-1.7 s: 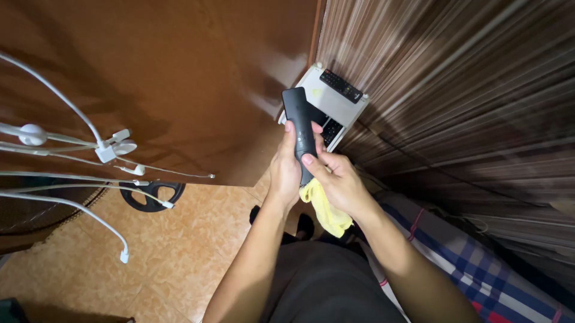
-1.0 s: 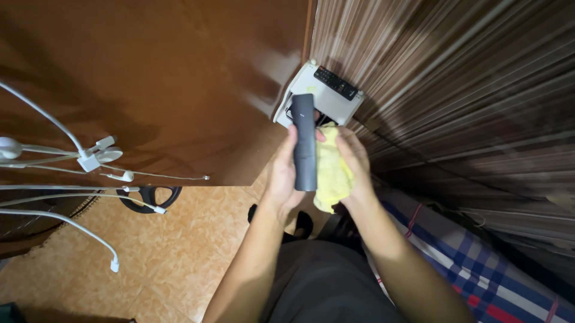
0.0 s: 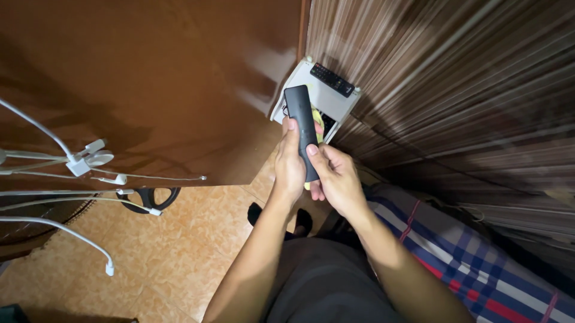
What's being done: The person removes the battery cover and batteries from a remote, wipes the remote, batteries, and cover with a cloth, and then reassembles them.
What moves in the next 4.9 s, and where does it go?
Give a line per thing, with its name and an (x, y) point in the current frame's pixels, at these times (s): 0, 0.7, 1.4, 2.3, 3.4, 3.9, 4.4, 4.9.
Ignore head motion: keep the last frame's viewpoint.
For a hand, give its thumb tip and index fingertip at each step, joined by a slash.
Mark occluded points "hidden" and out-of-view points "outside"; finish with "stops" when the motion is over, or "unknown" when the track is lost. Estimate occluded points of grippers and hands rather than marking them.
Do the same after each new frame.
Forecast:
slim black remote: (303, 133) (306, 132) (302, 129) (289, 117) (304, 107) (308, 103) (309, 104) (312, 107)
yellow cloth: (317, 135) (316, 119) (307, 154) (306, 136) (315, 114) (306, 143) (308, 148) (310, 150)
black battery cover: (309, 165) (315, 163) (315, 159) (332, 115) (334, 102) stops
red and silver battery: hidden hidden hidden (298, 135) (310, 130) (315, 133) stops
red and silver battery: hidden hidden hidden (293, 137) (305, 132) (311, 136) hidden hidden
left hand: (287, 121)/(311, 128) (295, 123)/(310, 120) (291, 122)/(312, 121) (279, 110)/(299, 115) (294, 97)/(310, 102) (318, 121)/(319, 116) (318, 117)/(318, 115) (318, 119)/(315, 120)
right hand: (311, 149)/(308, 168) (320, 145)/(309, 158) (317, 147)/(313, 148) (336, 112)/(336, 113) (313, 134)/(313, 133) (319, 133)/(315, 132) (323, 135)/(317, 131) (322, 139)/(324, 134)

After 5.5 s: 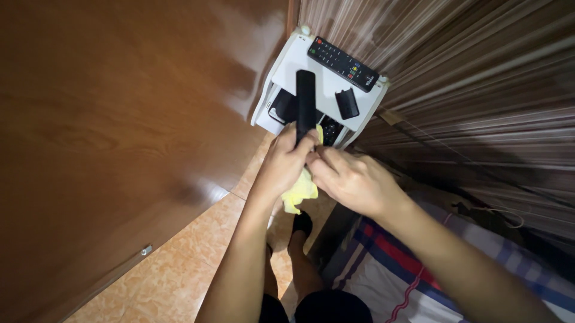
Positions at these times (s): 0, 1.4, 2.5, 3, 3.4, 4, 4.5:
slim black remote: (306, 115) (285, 124) (287, 118) (293, 118) (304, 121) (316, 122) (297, 116)
yellow cloth: (301, 182) (302, 169) (299, 167) (300, 177) (305, 182) (298, 127) (303, 181)
red and silver battery: hidden (334, 94) (330, 77) stops
red and silver battery: hidden (289, 151) (288, 147) (292, 149) (303, 154) hidden hidden
left hand: (311, 133)/(312, 137) (274, 131)/(298, 141) (273, 124)/(300, 132) (281, 124)/(309, 132) (292, 128)/(304, 122) (307, 139)/(310, 130) (287, 123)/(296, 119)
right hand: (316, 174)/(314, 161) (332, 100)/(338, 99) (312, 140)/(310, 135) (302, 164)/(304, 154) (309, 150)/(311, 142) (312, 151)/(326, 160) (303, 144)/(301, 147)

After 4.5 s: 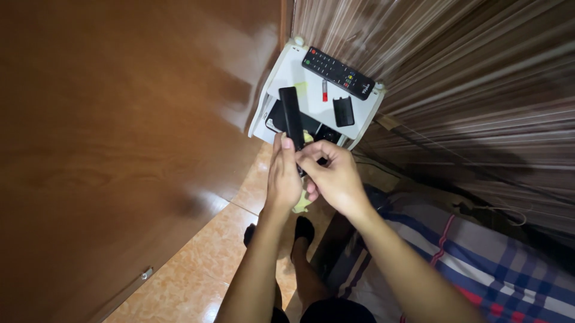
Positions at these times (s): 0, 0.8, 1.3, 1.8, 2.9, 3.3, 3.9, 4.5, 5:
slim black remote: (294, 129) (289, 107) (295, 93) (294, 93) (285, 105) (286, 126) (288, 132) (287, 128) (284, 123)
yellow cloth: (303, 195) (287, 162) (289, 153) (286, 158) (284, 165) (284, 184) (287, 189) (287, 186) (285, 182)
red and silver battery: hidden (315, 101) (314, 95) (313, 88) (304, 95) (315, 91) (316, 89) (319, 85) (319, 83)
left hand: (284, 138)/(293, 132) (283, 120)/(288, 123) (291, 105)/(288, 119) (280, 116)/(288, 120) (283, 137)/(280, 137) (283, 158)/(281, 158) (286, 163)/(285, 163) (284, 160)/(283, 161) (281, 156)/(279, 157)
right hand: (300, 158)/(299, 161) (314, 95)/(320, 96) (311, 84)/(323, 87) (316, 93)/(322, 91) (298, 97)/(303, 85) (312, 95)/(314, 84) (309, 90)/(323, 91) (312, 90)/(330, 96) (318, 111)/(319, 106)

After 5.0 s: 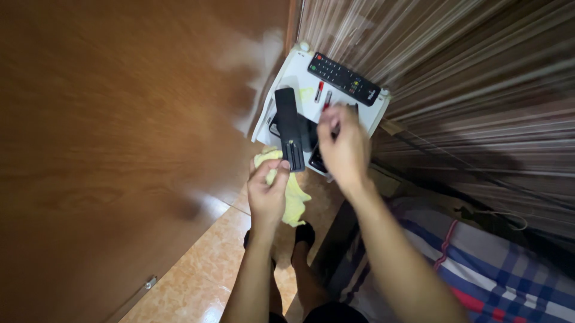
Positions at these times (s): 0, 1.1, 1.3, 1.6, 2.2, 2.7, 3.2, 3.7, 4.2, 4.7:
slim black remote: (289, 130) (297, 167) (308, 190) (312, 206) (275, 264) outside outside outside outside outside
yellow cloth: (290, 189) (336, 210) (334, 214) (332, 226) outside outside outside outside outside outside
left hand: (286, 163)/(284, 164) (300, 208)/(300, 205) (311, 226)/(307, 230) (300, 222)/(301, 205) (248, 272)/(300, 248) outside/(305, 309) outside outside outside outside
right hand: (324, 119)/(326, 113) (343, 193)/(330, 197) (322, 207)/(317, 200) (317, 226)/(322, 207) (360, 312)/(350, 281) outside outside outside outside outside

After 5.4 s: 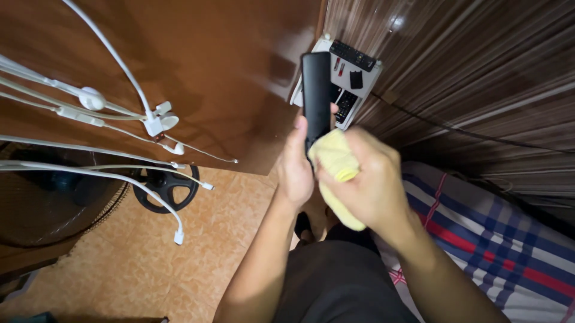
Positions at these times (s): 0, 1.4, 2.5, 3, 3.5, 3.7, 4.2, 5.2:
slim black remote: (316, 109) (313, 107) (319, 107) (322, 108) (309, 109) (310, 106) (334, 113) (324, 112)
yellow cloth: (336, 170) (335, 166) (341, 172) (342, 171) (346, 184) (345, 180) (353, 178) (343, 186)
left hand: (296, 120)/(329, 109) (293, 119)/(324, 105) (299, 118)/(333, 108) (302, 121)/(330, 106) (288, 119)/(323, 104) (291, 120)/(326, 104) (318, 129)/(342, 112) (309, 124)/(336, 114)
right hand: (318, 165)/(330, 150) (315, 159)/(328, 146) (322, 159)/(335, 149) (324, 155)/(339, 150) (327, 166)/(335, 159) (324, 170)/(333, 159) (331, 165)/(347, 154) (324, 172)/(338, 168)

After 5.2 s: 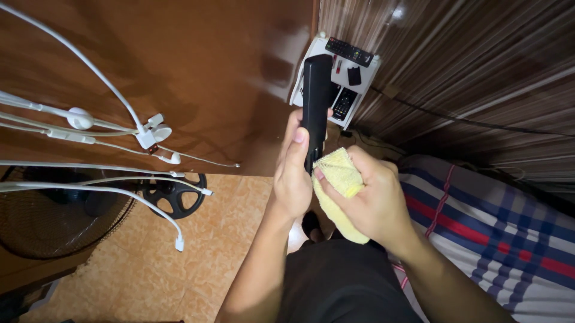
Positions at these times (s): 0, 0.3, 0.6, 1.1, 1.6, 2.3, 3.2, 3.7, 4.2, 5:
slim black remote: (315, 114) (312, 110) (309, 109) (313, 114) (308, 114) (305, 114) (301, 115) (319, 115) (312, 118) (319, 126)
yellow cloth: (340, 187) (338, 185) (337, 184) (340, 175) (338, 185) (352, 190) (354, 192) (350, 172) (361, 175) (349, 182)
left hand: (300, 127)/(327, 115) (296, 125)/(326, 110) (293, 123)/(324, 107) (296, 128)/(323, 112) (291, 126)/(319, 108) (286, 113)/(317, 121) (285, 117)/(312, 114) (302, 129)/(324, 109) (311, 130)/(318, 95) (302, 123)/(341, 111)
right hand: (319, 174)/(333, 168) (319, 171)/(333, 163) (317, 169)/(330, 161) (318, 161)/(334, 154) (318, 170)/(328, 159) (330, 177)/(339, 173) (332, 178)/(347, 172) (328, 158)/(346, 150) (338, 161)/(342, 151) (326, 172)/(340, 163)

